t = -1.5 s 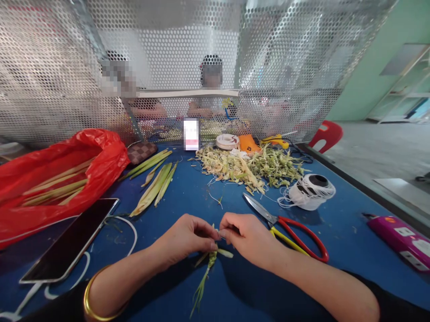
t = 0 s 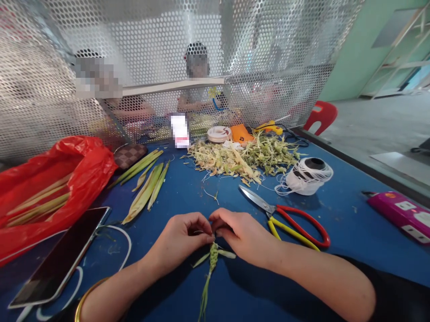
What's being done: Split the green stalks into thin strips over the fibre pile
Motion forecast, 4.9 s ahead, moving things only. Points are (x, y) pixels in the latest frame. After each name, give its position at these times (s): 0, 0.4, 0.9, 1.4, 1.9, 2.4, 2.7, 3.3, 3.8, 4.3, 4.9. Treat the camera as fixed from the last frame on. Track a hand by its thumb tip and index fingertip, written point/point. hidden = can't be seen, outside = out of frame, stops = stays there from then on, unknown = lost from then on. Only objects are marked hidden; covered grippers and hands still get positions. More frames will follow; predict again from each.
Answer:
woven green leaf figure: (214, 253) (216, 255) (215, 249) (213, 248) (215, 248) (209, 242) (204, 241) (206, 242) (209, 246) (206, 251) (201, 252)
left hand: (214, 236)/(210, 236) (210, 241)/(216, 238) (210, 238)/(213, 238) (209, 237)/(212, 238) (210, 239)/(213, 238) (201, 226)/(199, 235) (199, 225)/(198, 234) (203, 230)/(197, 239) (211, 230)/(203, 242) (211, 228)/(208, 240) (212, 239)/(213, 235)
right hand: (221, 230)/(209, 229) (221, 230)/(210, 227) (221, 232)/(215, 237) (218, 231)/(213, 233) (218, 229)/(218, 234) (238, 234)/(235, 244) (225, 242)/(228, 252) (220, 237)/(226, 244) (221, 236)/(224, 244) (222, 239)/(229, 248) (214, 233)/(222, 238)

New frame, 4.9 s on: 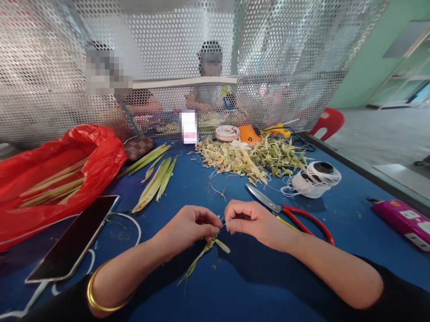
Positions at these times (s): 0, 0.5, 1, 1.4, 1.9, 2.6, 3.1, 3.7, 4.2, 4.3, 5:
woven green leaf figure: (211, 242) (214, 241) (214, 238) (217, 240) (220, 238) (218, 235) (213, 227) (210, 231) (208, 241) (210, 240) (212, 234)
left hand: (221, 231)/(221, 228) (222, 227)/(219, 229) (223, 222)/(216, 222) (220, 225)/(217, 226) (216, 221)/(220, 224) (213, 219)/(221, 218) (205, 214)/(213, 208) (216, 215)/(216, 220) (217, 215)/(215, 222) (218, 216)/(214, 223) (198, 187)/(207, 188)
right hand: (225, 225)/(232, 231) (226, 224)/(221, 223) (225, 228)/(226, 232) (228, 220)/(217, 218) (227, 224)/(218, 211) (231, 222)/(222, 209) (236, 222)/(220, 217) (226, 223)/(229, 231) (219, 221)/(224, 234) (218, 223)/(227, 235) (212, 210)/(217, 219)

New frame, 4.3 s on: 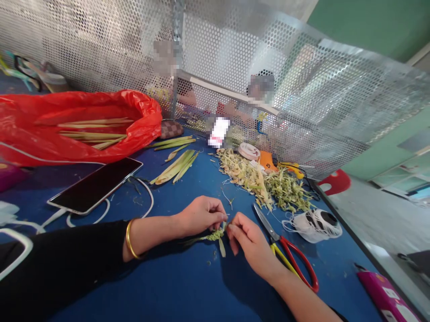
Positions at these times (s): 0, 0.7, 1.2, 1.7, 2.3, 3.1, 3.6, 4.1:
woven green leaf figure: (216, 234) (229, 229) (237, 206) (231, 210) (226, 207) (218, 194) (235, 163) (251, 175)
scissors with red and yellow handles: (277, 241) (277, 241) (277, 241) (277, 241) (273, 239) (278, 233) (273, 192) (269, 196)
left hand: (231, 217)/(224, 222) (231, 185)/(232, 189) (241, 208)/(235, 206) (236, 208)/(231, 209) (233, 205)/(227, 209) (223, 192)/(219, 196) (242, 157)/(239, 158) (257, 175)/(252, 175)
right hand: (229, 223)/(232, 236) (237, 208)/(235, 218) (252, 189)/(248, 197) (246, 193)/(242, 200) (281, 255)/(279, 242) (284, 252)/(276, 231) (281, 194)/(270, 192) (273, 198)/(268, 198)

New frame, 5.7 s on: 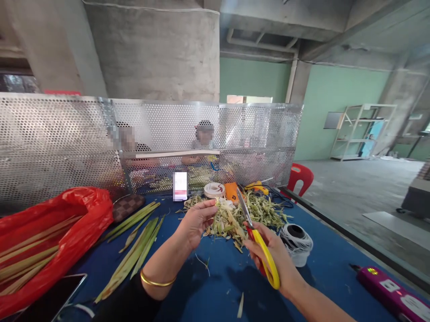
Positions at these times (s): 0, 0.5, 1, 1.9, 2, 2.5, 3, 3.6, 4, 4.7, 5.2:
woven green leaf figure: (218, 206) (222, 212) (236, 227) (246, 228) (235, 217) (218, 205) (219, 205) (219, 206) (217, 207) (228, 211) (247, 235)
scissors with red and yellow handles: (251, 228) (254, 227) (256, 228) (261, 229) (262, 224) (256, 237) (256, 238) (255, 239) (254, 240) (259, 226) (260, 226)
left hand: (219, 208)/(215, 203) (226, 212)/(220, 210) (240, 225)/(232, 220) (249, 228)/(246, 228) (240, 219)/(239, 218) (217, 209)/(223, 202) (216, 208)/(224, 204) (215, 208)/(221, 204) (214, 208)/(220, 204) (225, 210)/(221, 207) (248, 233)/(244, 230)
right hand: (242, 238)/(244, 227) (249, 234)/(251, 220) (247, 239)/(252, 219) (248, 235)/(253, 218) (253, 228)/(253, 218) (250, 244)/(248, 240) (248, 248)/(243, 241) (246, 249)/(243, 244) (245, 252)/(241, 240) (249, 239)/(249, 224) (250, 242)/(250, 232)

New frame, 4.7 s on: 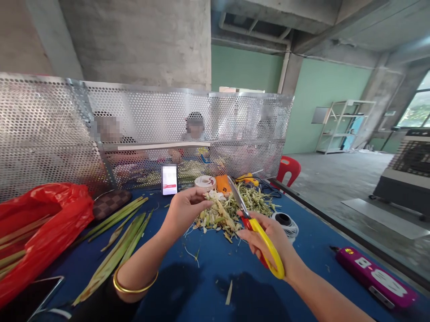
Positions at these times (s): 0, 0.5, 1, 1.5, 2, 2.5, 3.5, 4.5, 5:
woven green leaf figure: (216, 204) (235, 226) (235, 222) (232, 231) (231, 227) (220, 211) (206, 203) stops
scissors with red and yellow handles: (247, 217) (247, 218) (248, 223) (238, 230) (238, 229) (250, 218) (241, 229) stops
left hand: (213, 203)/(210, 200) (237, 225)/(232, 221) (233, 222)/(234, 211) (229, 217)/(234, 218) (233, 217)/(236, 223) (218, 205)/(216, 206) (199, 193)/(202, 195) (202, 194)/(204, 196) (203, 195)/(205, 198)
right hand: (238, 230)/(238, 216) (238, 233)/(239, 223) (237, 235)/(243, 210) (246, 239)/(241, 208) (242, 240)/(242, 209) (242, 227)/(241, 208) (234, 242)/(236, 220) stops

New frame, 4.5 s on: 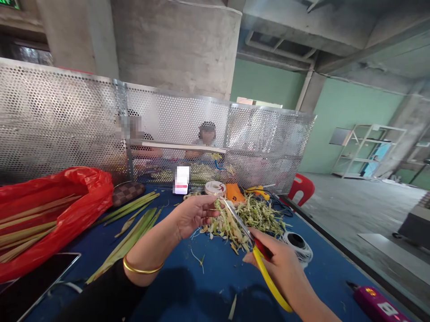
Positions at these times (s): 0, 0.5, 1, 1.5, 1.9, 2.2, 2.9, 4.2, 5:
woven green leaf figure: (222, 209) (223, 209) (221, 208) (234, 208) (254, 239) (252, 238) (248, 239) (250, 233) (255, 230)
scissors with red and yellow handles: (252, 241) (253, 241) (245, 247) (233, 266) stops
left hand: (218, 198)/(219, 201) (219, 199)/(220, 202) (215, 194)/(216, 195) (233, 210)/(234, 206) (248, 234)/(257, 235) (247, 237)/(253, 240) (248, 225)/(245, 234) (257, 235)/(248, 243) (251, 228)/(252, 247)
right hand: (247, 252)/(245, 230) (246, 252)/(245, 229) (245, 257)/(241, 242) (252, 240)/(246, 242) (260, 232)/(256, 254) (255, 241)/(256, 250) (247, 245)/(248, 262) (250, 242)/(245, 257) (254, 238)/(249, 250)

